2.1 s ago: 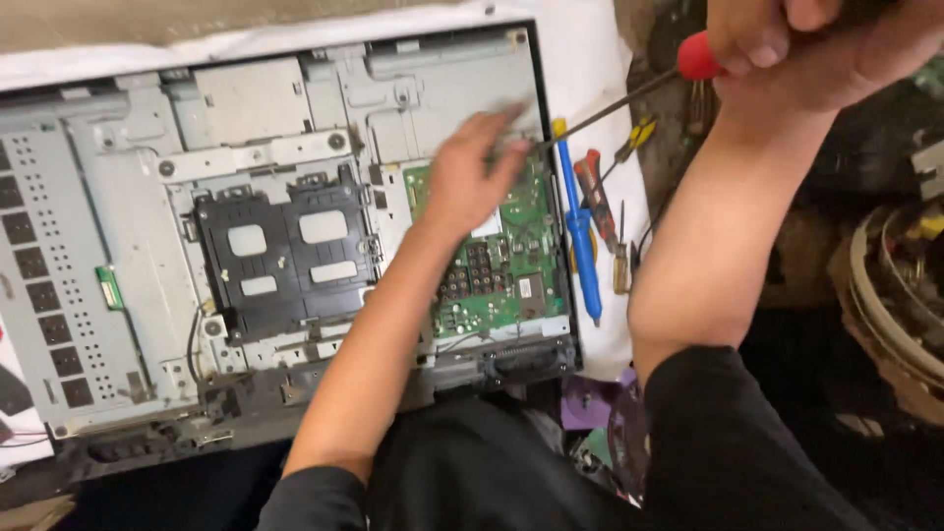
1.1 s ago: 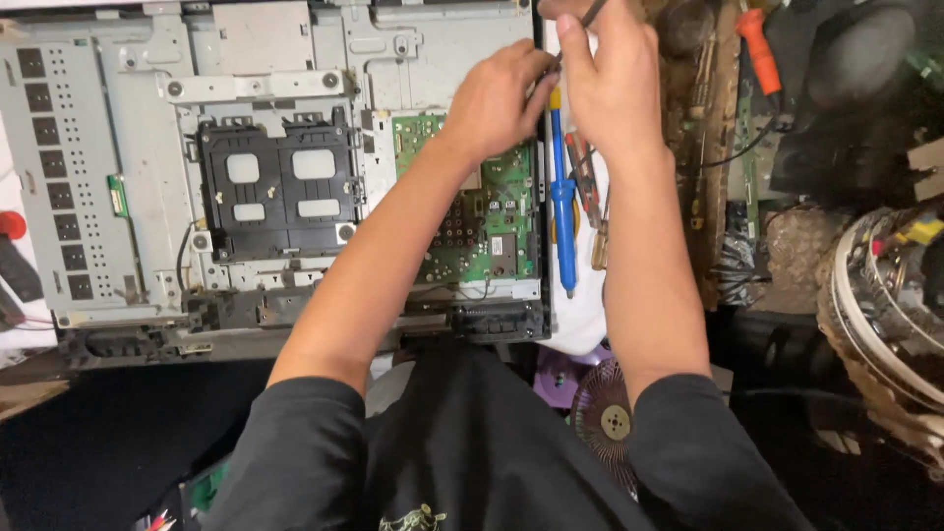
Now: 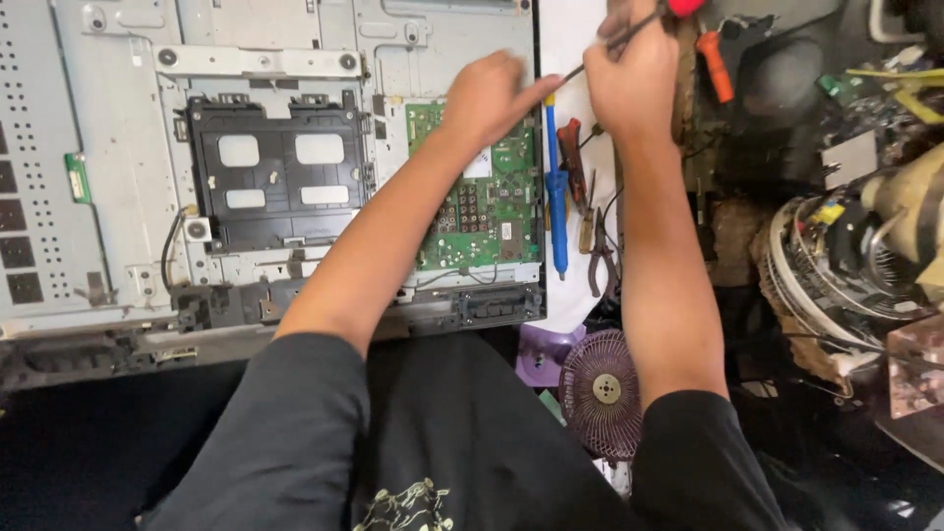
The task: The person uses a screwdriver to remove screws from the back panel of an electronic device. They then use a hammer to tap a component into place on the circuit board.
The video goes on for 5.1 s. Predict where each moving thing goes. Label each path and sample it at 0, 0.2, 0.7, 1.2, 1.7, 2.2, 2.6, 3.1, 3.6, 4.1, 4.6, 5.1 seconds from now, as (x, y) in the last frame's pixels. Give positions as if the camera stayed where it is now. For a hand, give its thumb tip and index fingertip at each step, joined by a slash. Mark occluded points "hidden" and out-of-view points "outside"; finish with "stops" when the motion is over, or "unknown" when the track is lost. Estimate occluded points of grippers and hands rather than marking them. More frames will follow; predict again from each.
long screwdriver with red and black handle: (664, 12) (690, 23) (740, 160) (627, 277) (562, 254) (558, 259) (510, 164) (497, 164) (454, 161) (424, 137) (433, 128) (434, 132)
left hand: (560, 80)/(517, 102) (437, 85)/(452, 125) (449, 121)/(480, 145) (353, 168)/(364, 160) (340, 165)/(364, 166) (346, 166)/(365, 172) (429, 196)/(444, 173) (428, 184)/(434, 179) (434, 185)/(448, 159) (417, 175)/(418, 171) (417, 176)/(408, 173) (421, 175)/(402, 172)
right hand: (606, 52)/(608, 37) (600, 46)/(595, 57) (595, 133)/(606, 106) (518, 222)/(517, 203) (476, 212)/(475, 188) (475, 217)/(474, 191) (438, 174)/(436, 172) (582, 176)/(604, 131) (541, 119)/(449, 139) (465, 134)/(416, 150) (482, 126)/(394, 125) (443, 112)/(398, 154)

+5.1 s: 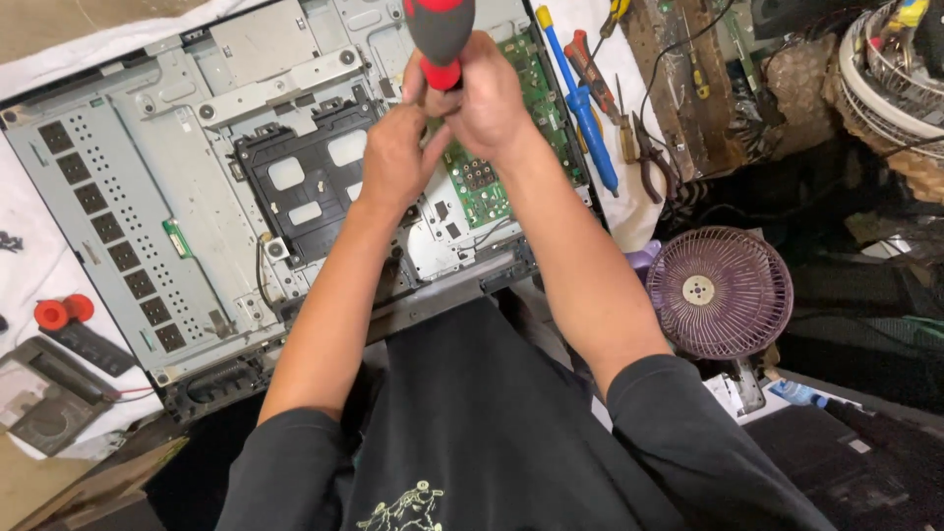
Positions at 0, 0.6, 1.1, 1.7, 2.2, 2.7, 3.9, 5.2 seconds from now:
long screwdriver with red and black handle: (441, 74) (438, 77) (435, 71) (447, 59) (485, 55) (577, 88) (720, 295) (655, 294)
left hand: (445, 129)/(427, 132) (450, 133)/(436, 139) (444, 129)/(432, 130) (464, 117)/(441, 76) (434, 156)/(442, 151) (440, 150)/(438, 159) (435, 149)/(438, 146) (435, 198)/(448, 209)
right hand: (439, 37)/(414, 97) (428, 73)/(406, 95) (435, 23)/(404, 92) (473, 69)/(415, 79) (440, 80)/(463, 110) (510, 112)/(503, 116) (631, 243)/(623, 245) (570, 252)/(554, 255)

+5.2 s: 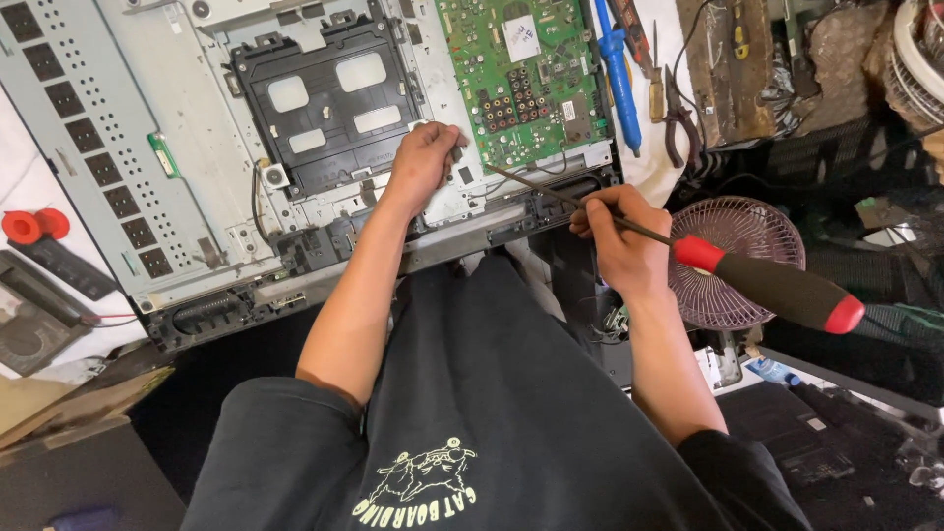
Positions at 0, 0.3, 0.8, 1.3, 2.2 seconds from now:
long screwdriver with red and black handle: (684, 249) (672, 253) (673, 251) (671, 231) (553, 179)
left hand: (453, 131)/(465, 146) (446, 129)/(459, 142) (435, 130)/(446, 143) (466, 145)/(466, 146) (520, 164)/(500, 167)
right hand: (598, 198)/(581, 200) (590, 201)/(574, 203) (595, 196)/(577, 200) (577, 186)/(579, 196) (644, 235)/(604, 129)

